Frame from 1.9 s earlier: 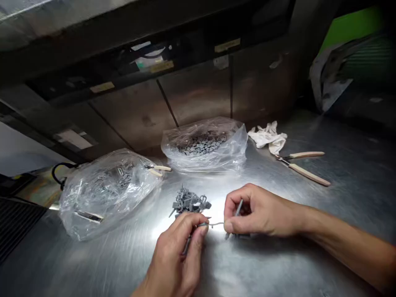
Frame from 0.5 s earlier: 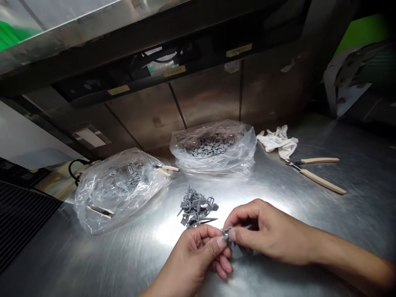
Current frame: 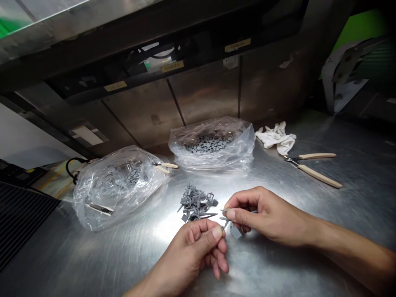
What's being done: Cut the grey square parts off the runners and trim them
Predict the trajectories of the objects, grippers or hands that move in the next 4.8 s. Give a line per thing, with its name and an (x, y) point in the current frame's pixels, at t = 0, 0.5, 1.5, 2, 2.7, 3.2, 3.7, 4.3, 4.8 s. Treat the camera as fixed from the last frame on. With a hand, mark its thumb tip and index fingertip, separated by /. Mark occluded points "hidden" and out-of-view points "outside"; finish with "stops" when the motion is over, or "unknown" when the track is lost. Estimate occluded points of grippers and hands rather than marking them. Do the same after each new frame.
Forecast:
grey plastic runner: (229, 222) (236, 184) hidden hidden hidden hidden hidden hidden hidden
grey plastic runner: hidden hidden (221, 214) (225, 213) (245, 191) (243, 189) stops
left hand: (225, 226)/(226, 248) (228, 232)/(228, 241) (226, 222)/(226, 224) (230, 224)/(228, 249) (214, 217)/(223, 223) (228, 221)/(234, 232) (251, 228)/(258, 219) (168, 200)/(175, 197) (204, 222)/(207, 208)
right hand: (221, 217)/(226, 226) (238, 177)/(236, 180) (221, 212)/(219, 215) (220, 211)/(219, 216) (240, 197)/(236, 190) (226, 234)/(216, 238) (253, 217)/(256, 224) (233, 208)/(223, 204) (212, 199)/(217, 204)

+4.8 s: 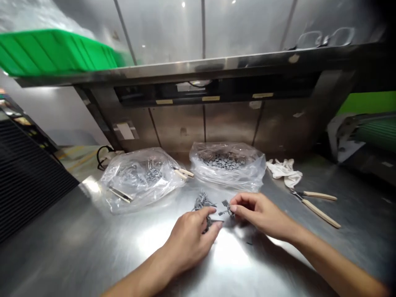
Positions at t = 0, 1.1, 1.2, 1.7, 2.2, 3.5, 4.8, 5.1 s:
grey plastic runner: hidden (203, 241) (203, 242) (212, 229) (234, 236) (227, 237) stops
left hand: (219, 224)/(221, 215) (196, 210)/(201, 213) (202, 217)/(201, 226) (209, 218)/(196, 233) (185, 195)/(181, 202) (188, 194)/(187, 199) (200, 198)/(195, 215) (204, 206)/(201, 217)
right hand: (230, 206)/(231, 213) (217, 242)/(210, 227) (214, 243)/(210, 245) (226, 232)/(221, 239) (237, 223)/(237, 223) (243, 214)/(261, 224) (219, 205)/(215, 206) (218, 209)/(215, 207)

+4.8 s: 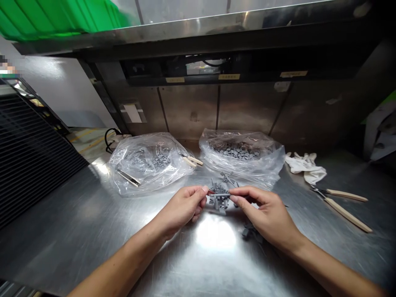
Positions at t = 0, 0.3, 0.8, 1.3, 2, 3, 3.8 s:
grey plastic runner: (220, 197) (222, 198) (224, 201) (223, 201) (223, 198) (288, 149) hidden
left hand: (212, 186)/(205, 203) (216, 195)/(211, 206) (220, 197)/(218, 205) (218, 208)/(217, 198) (220, 192)/(219, 207) (199, 178)/(192, 188) (227, 206)/(217, 221)
right hand: (233, 196)/(227, 195) (232, 199)/(227, 197) (229, 203)/(223, 205) (229, 200)/(227, 210) (231, 202)/(228, 213) (289, 161)/(283, 169) (232, 202)/(247, 225)

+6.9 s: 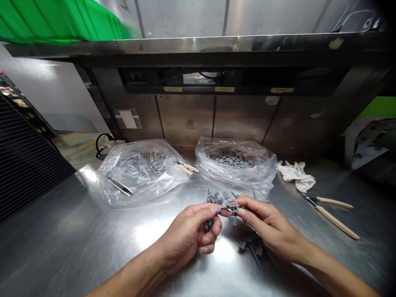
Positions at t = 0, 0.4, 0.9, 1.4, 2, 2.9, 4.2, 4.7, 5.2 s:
grey plastic runner: (230, 209) (227, 212) (238, 198) hidden hidden hidden hidden hidden hidden
grey plastic runner: hidden hidden (217, 205) (220, 198) (253, 177) hidden hidden hidden hidden
handful of small grey parts: (208, 224) (200, 215) (192, 206) (202, 222) (211, 240) (204, 222) hidden hidden hidden
left hand: (219, 208)/(226, 219) (222, 208)/(219, 224) (199, 194)/(200, 196) (209, 210)/(214, 217) (227, 226)/(222, 235) (212, 215)/(219, 218) (220, 219)/(214, 225) (157, 146)/(159, 149) (165, 164)/(163, 156)
right hand: (238, 210)/(228, 212) (234, 216)/(233, 224) (244, 195)/(246, 202) (229, 199)/(228, 196) (260, 182)/(257, 177) (225, 201)/(217, 196) unknown

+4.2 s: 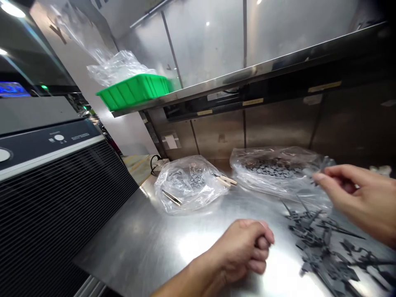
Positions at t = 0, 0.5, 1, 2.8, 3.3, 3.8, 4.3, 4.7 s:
grey plastic runner: hidden (282, 227) (282, 227) (293, 247) (309, 259) (295, 249) (300, 243) (294, 247)
left hand: (273, 228)/(268, 234) (199, 159)/(201, 162) (206, 175)/(204, 167) (286, 247)/(295, 250) (308, 260)/(301, 258) (295, 245)/(290, 248) (294, 241)/(295, 245) (294, 242)/(290, 245)

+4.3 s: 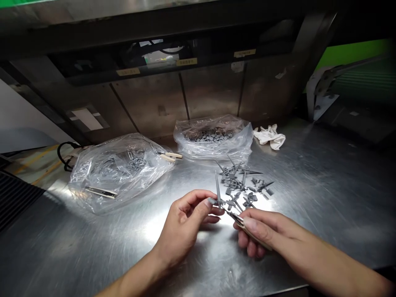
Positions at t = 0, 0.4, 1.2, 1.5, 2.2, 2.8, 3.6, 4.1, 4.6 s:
beige-handled cutters: (246, 226) (253, 226) (243, 221) (243, 221) (246, 220) (245, 219) (238, 215) (235, 200) (234, 199)
grey plastic runner: (218, 198) (214, 203) (216, 207) (216, 207) (216, 202) (209, 196) (205, 193) (210, 189) (212, 193)
left hand: (215, 198)/(217, 200) (216, 199)/(214, 202) (217, 201)/(218, 196) (217, 202)/(219, 199) (216, 201)/(219, 198) (208, 198)/(212, 195) (206, 195)/(201, 198) (210, 194)/(207, 193) (210, 196)/(207, 193)
right hand: (240, 219)/(237, 242) (251, 223)/(242, 241) (239, 214)/(244, 242) (238, 216)/(245, 245) (239, 217)/(248, 243) (238, 216)/(244, 237) (228, 224)/(235, 233) (224, 210)/(230, 216) (224, 207)/(227, 211)

